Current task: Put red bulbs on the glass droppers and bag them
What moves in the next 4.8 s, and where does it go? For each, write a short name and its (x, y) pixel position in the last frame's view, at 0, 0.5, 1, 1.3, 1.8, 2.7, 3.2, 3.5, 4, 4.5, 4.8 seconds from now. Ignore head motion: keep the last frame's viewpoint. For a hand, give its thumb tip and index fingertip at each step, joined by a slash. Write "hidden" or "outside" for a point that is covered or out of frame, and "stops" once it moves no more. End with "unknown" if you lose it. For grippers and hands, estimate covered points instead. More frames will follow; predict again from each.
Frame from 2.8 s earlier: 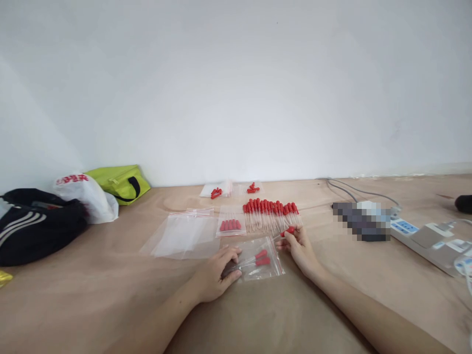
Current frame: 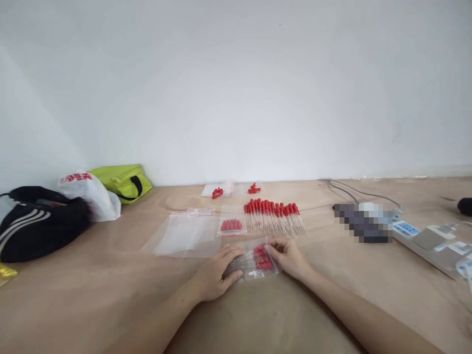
clear zip bag: (253, 261) (255, 260) (254, 259) (254, 258) (254, 258) (254, 259) (253, 260) (255, 259) (257, 265) (252, 242) (237, 254)
glass dropper with red bulb: hidden hidden (285, 217) (290, 221) (281, 234) (266, 251) (254, 256) hidden hidden hidden hidden
left hand: (240, 273)/(247, 256) (239, 274)/(250, 262) (239, 274)/(251, 262) (239, 274)/(251, 260) (239, 274)/(253, 262) (239, 274)/(252, 257) (238, 275)/(250, 251) (238, 275)/(250, 250) (238, 276)/(253, 255) (230, 244)/(227, 234) (241, 252)/(237, 249)
right hand: (264, 246)/(264, 252) (283, 217)/(283, 213) (283, 215)/(286, 207) (285, 221)/(291, 206) (279, 233)/(289, 221) (272, 249)/(277, 249) (266, 252)/(266, 255) (271, 244)/(270, 249) (270, 246)/(277, 253) (278, 235)/(280, 239) (260, 261)/(264, 263)

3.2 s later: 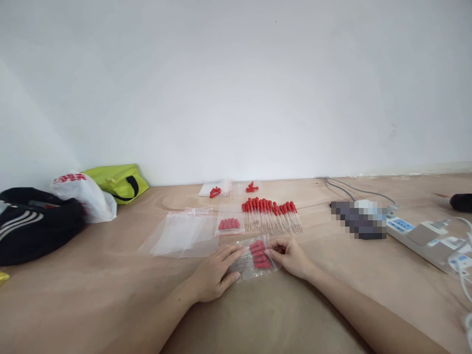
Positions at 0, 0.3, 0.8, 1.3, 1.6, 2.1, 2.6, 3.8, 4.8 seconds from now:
clear zip bag: (251, 259) (253, 258) (255, 263) (249, 241) (234, 253) (223, 218) (218, 216) stops
clear zip bag: hidden hidden hidden hidden hidden hidden (190, 238) (249, 263) (247, 262)
left hand: (236, 274)/(248, 250) (236, 274)/(247, 249) (236, 275)/(250, 253) (228, 243)/(225, 233) (238, 251)/(235, 248) (223, 215)/(220, 206) (188, 230)/(179, 224) (241, 268)/(251, 252) (244, 272)/(251, 255)
right hand: (263, 250)/(264, 254) (268, 242)/(267, 247) (267, 244)/(274, 251) (275, 234)/(277, 237) (258, 259)/(262, 262) (272, 249)/(273, 255) (272, 250)/(271, 255) (271, 255)/(268, 260) (269, 280)/(259, 270)

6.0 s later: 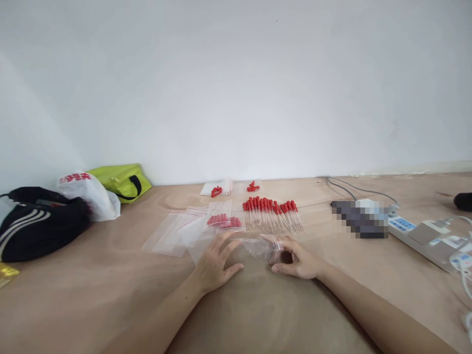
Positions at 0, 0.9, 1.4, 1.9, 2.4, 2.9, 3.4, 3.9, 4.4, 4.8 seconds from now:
clear zip bag: (252, 248) (255, 247) (253, 247) (254, 262) (257, 262) stops
glass dropper with red bulb: hidden hidden hidden hidden (279, 214) (290, 232) (301, 236) (272, 249) (256, 262) (256, 260)
left hand: (239, 259)/(242, 244) (232, 255)/(240, 259) (243, 271)/(253, 254) (244, 277)/(255, 255) (246, 277)/(247, 261) (241, 275)/(250, 257) (243, 277)/(248, 256) (243, 277)/(249, 254) (244, 276)/(251, 255) (244, 277)/(251, 260)
right hand: (273, 272)/(262, 238) (274, 260)/(263, 248) (278, 283)/(266, 263) (280, 271)/(272, 262) (280, 212)/(279, 204) (287, 225)/(297, 208) (301, 227)/(311, 217) (283, 246)/(282, 242) (270, 257)/(274, 262) (277, 215)/(275, 210)

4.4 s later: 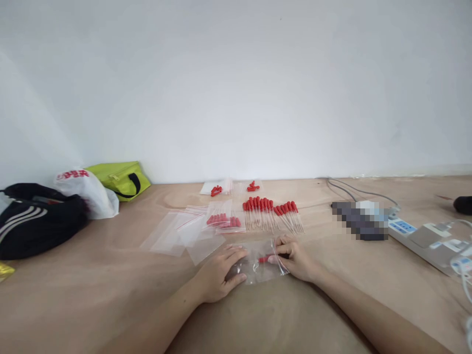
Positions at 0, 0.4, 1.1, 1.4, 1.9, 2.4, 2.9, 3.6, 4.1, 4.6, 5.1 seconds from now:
glass dropper with red bulb: hidden (281, 215) (291, 221) (288, 234) (262, 255) (254, 251) stops
glass dropper with red bulb: hidden hidden hidden hidden hidden hidden (287, 214) (291, 241) (273, 248) (256, 257) (255, 254)
right hand: (270, 258)/(274, 263) (277, 216)/(275, 210) (286, 221)/(294, 205) (286, 233)/(297, 222) (272, 251)/(274, 251) (283, 222)/(281, 222) (284, 215)/(287, 201) (291, 235)/(297, 227) (280, 244)/(280, 241) (276, 250)/(271, 240) (285, 216)/(284, 217)

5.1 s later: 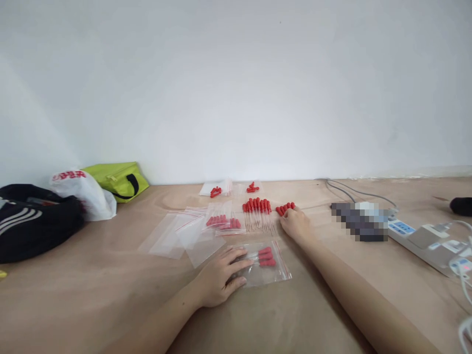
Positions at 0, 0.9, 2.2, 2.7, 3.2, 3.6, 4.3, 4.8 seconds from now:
glass dropper with red bulb: (286, 217) (296, 238) (272, 257) (256, 259) (256, 259) (256, 259) (256, 259) hidden
glass dropper with red bulb: hidden (298, 216) (298, 216) (298, 216) (297, 215) (300, 228) (281, 257) (266, 264)
right hand: (285, 217)/(284, 219) (295, 235)/(304, 223) (276, 257)/(278, 251) (287, 236)/(283, 233) (289, 215)/(291, 219) (294, 230)/(300, 219) (294, 245)/(289, 246) (278, 258)/(280, 266)

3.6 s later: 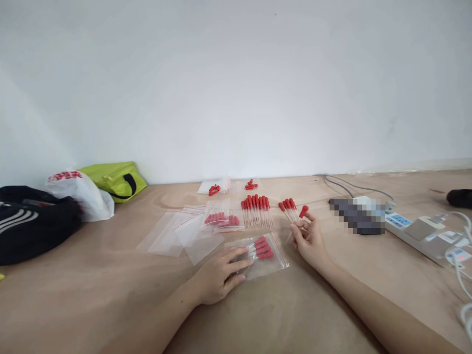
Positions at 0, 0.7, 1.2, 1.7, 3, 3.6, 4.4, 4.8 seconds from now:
clear zip bag: (257, 258) (256, 258) (253, 256) (252, 258) (250, 269) (200, 197) (224, 214) (224, 214)
clear zip bag: (199, 240) (199, 240) (199, 240) (199, 240) (199, 240) (199, 240) (198, 247) (241, 303)
glass dropper with red bulb: (297, 223) (279, 253) (264, 260) (261, 262) hidden hidden hidden hidden
left hand: (243, 278)/(255, 264) (242, 277)/(255, 255) (242, 276)/(256, 258) (242, 278)/(255, 260) (264, 277)/(263, 265) (212, 199)/(210, 195) (202, 270)/(204, 245) (223, 323)/(248, 305)
right hand: (292, 225)/(298, 215) (292, 240)/(287, 241) (276, 254)/(278, 261) (276, 261)/(281, 267) (274, 263)/(277, 265) (270, 270)/(272, 267) (271, 272)/(272, 268) (270, 263)/(271, 259)

